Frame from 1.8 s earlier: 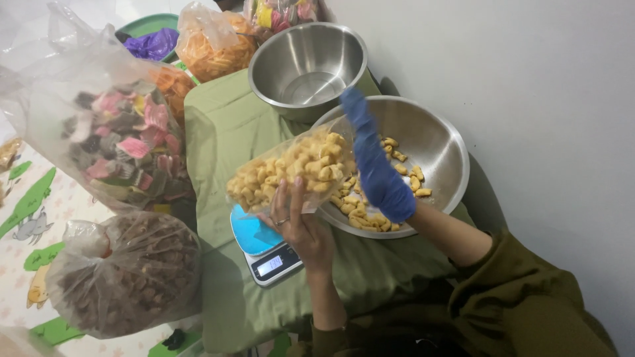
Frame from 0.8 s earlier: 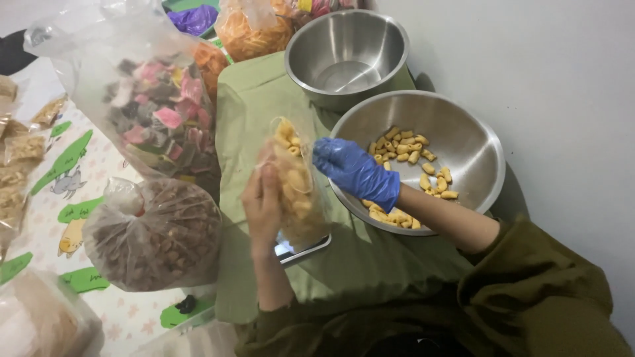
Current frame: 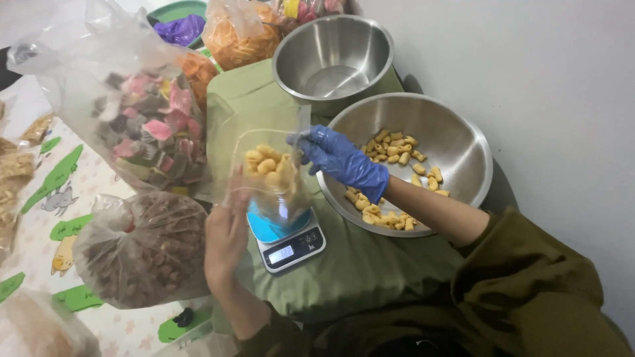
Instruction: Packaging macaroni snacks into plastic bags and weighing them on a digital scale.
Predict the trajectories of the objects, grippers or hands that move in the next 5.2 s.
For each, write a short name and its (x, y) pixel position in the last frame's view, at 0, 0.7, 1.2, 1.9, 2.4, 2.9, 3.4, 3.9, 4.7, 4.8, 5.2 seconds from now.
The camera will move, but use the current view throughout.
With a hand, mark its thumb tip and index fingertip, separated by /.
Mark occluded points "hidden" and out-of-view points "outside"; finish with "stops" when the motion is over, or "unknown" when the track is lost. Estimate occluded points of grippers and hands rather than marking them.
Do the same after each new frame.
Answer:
clear zip bag of macaroni snacks: (274, 178) (296, 161) (299, 164) (294, 175) (295, 174) (296, 172) (259, 185) (257, 191) stops
left hand: (250, 194)/(243, 170) (311, 197)/(291, 169) (290, 205)/(295, 172) (287, 209)/(286, 187) (292, 211)/(294, 186) (281, 212)/(290, 184) (190, 182)/(208, 178) (196, 191)/(212, 184) (197, 213)/(168, 190) (193, 217)/(163, 196) (189, 223)/(158, 203)
right hand: (296, 142)/(291, 137) (336, 136)/(321, 130) (373, 142)/(371, 133) (376, 210)/(369, 208) (387, 210)/(387, 206) (407, 228)/(390, 221) (393, 219)/(380, 212) (392, 218)/(381, 214) (391, 214)/(378, 206) stops

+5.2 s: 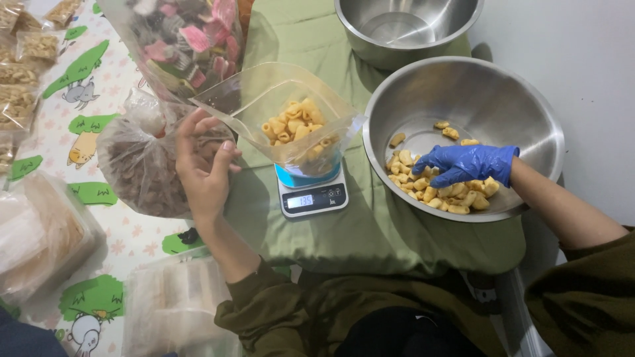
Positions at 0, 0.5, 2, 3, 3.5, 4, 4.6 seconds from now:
left hand: (227, 141)/(198, 111) (231, 142)/(209, 115) (245, 147)/(229, 122) (249, 150)/(233, 126) stops
right hand: (432, 187)/(417, 175) (432, 190)/(417, 175) (441, 211)/(419, 200) (438, 208)/(418, 197) (435, 205)/(419, 196) stops

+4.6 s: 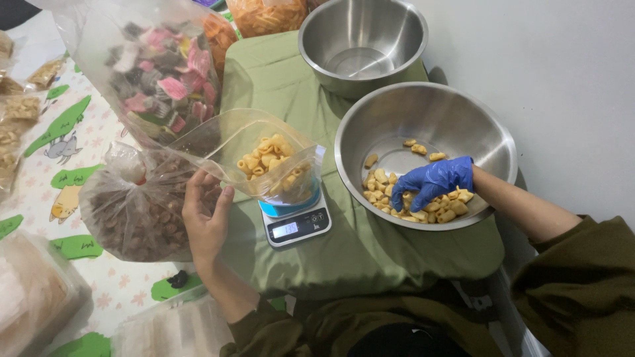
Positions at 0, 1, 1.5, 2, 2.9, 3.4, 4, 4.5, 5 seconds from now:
first handful of macaroni snacks: hidden hidden hidden (403, 189) (256, 92) hidden hidden hidden hidden
left hand: (228, 188)/(208, 166) (228, 190)/(207, 167) (249, 196)/(204, 159) (264, 217)/(188, 159) (229, 210)/(178, 172) (227, 212)/(174, 177) (260, 238)/(251, 228) (252, 239)/(244, 231) (252, 239)/(244, 231)
right hand: (410, 214)/(395, 209) (406, 211)/(393, 208) (406, 211)/(393, 208) (401, 201)/(392, 195) (265, 94)/(234, 87) (260, 168)/(210, 133) (399, 165)/(389, 144) (386, 203)/(372, 175) (399, 216)/(377, 199)

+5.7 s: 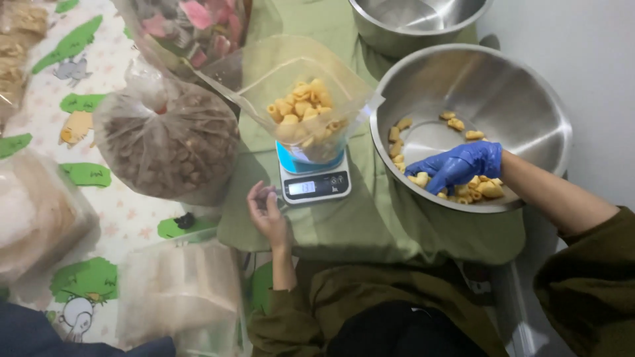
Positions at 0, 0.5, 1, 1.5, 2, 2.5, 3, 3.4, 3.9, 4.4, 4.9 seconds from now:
second handful of macaroni snacks: (421, 178) (421, 155) outside hidden hidden hidden hidden hidden hidden hidden hidden
left hand: (274, 194)/(261, 183) (274, 195)/(263, 184) (271, 195)/(261, 185) (273, 195)/(263, 185) (273, 195)/(262, 186) (276, 198)/(269, 189) (314, 276)/(318, 268) (326, 273)/(324, 263) (384, 216)/(374, 213) (272, 192)/(264, 178) (272, 192)/(268, 181)
right hand: (431, 188)/(408, 178) (426, 163)/(414, 155) (411, 47)/(386, 19) (364, 31)/(313, 44) (464, 108)/(438, 91) (409, 175)/(401, 152) (426, 169)/(413, 149) (432, 167)/(419, 149) (455, 162)/(447, 137) (452, 205)/(426, 173) (451, 197)/(429, 187)

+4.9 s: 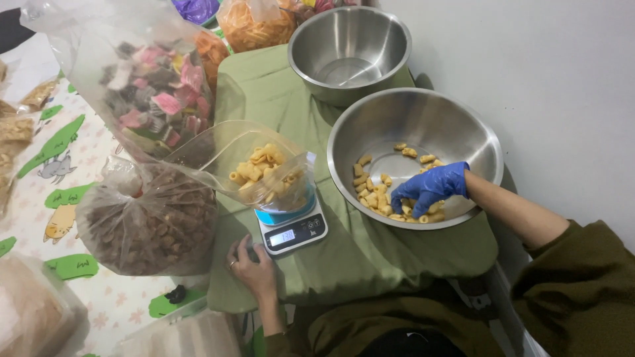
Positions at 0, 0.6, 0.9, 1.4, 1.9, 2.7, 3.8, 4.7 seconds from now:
third handful of macaroni snacks: hidden (403, 193) (403, 194) (403, 191) (396, 156) hidden hidden hidden
left hand: (254, 245)/(248, 236) (253, 246)/(246, 237) (253, 247)/(245, 236) (253, 245)/(245, 236) (255, 247)/(246, 236) (253, 248)/(247, 238) (254, 246)/(248, 237) (259, 238)/(237, 227)
right hand: (417, 218)/(397, 212) (408, 201)/(391, 199) (405, 203)/(391, 198) (406, 199)/(390, 192) (399, 161)/(386, 146) (295, 96)/(276, 88) (312, 127)/(240, 138) (371, 179)/(356, 140)

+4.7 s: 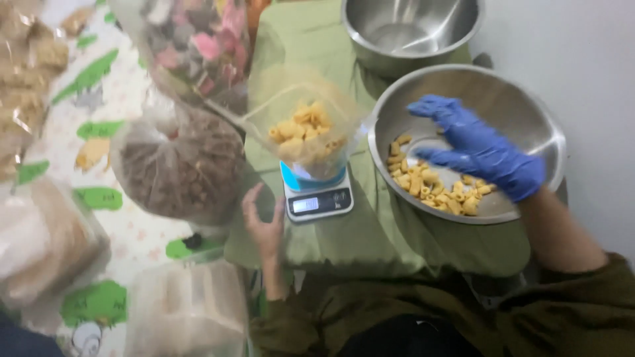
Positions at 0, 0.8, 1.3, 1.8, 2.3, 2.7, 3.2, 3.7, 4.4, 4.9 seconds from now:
clear zip bag of macaroni snacks: (307, 133) (341, 198) (318, 211) (324, 191) (332, 199) (342, 201) (344, 213) (352, 216) (324, 234) (316, 231)
left hand: (282, 197)/(261, 182) (331, 188)/(300, 149) (316, 250)/(290, 179) (316, 227)/(289, 173) (317, 228)/(294, 159) (316, 193)/(302, 176) (323, 165)/(323, 176) (359, 160)/(358, 169) (373, 197)/(372, 195) (369, 200)/(368, 199)
right hand: (415, 155)/(407, 109) (336, 218)/(355, 161) (333, 257)/(327, 193) (337, 227)/(339, 190) (342, 228)/(359, 172) (347, 208)/(366, 175) (400, 197)/(416, 168) (373, 196)/(371, 171) (354, 229)/(364, 217) (352, 219)/(362, 212)

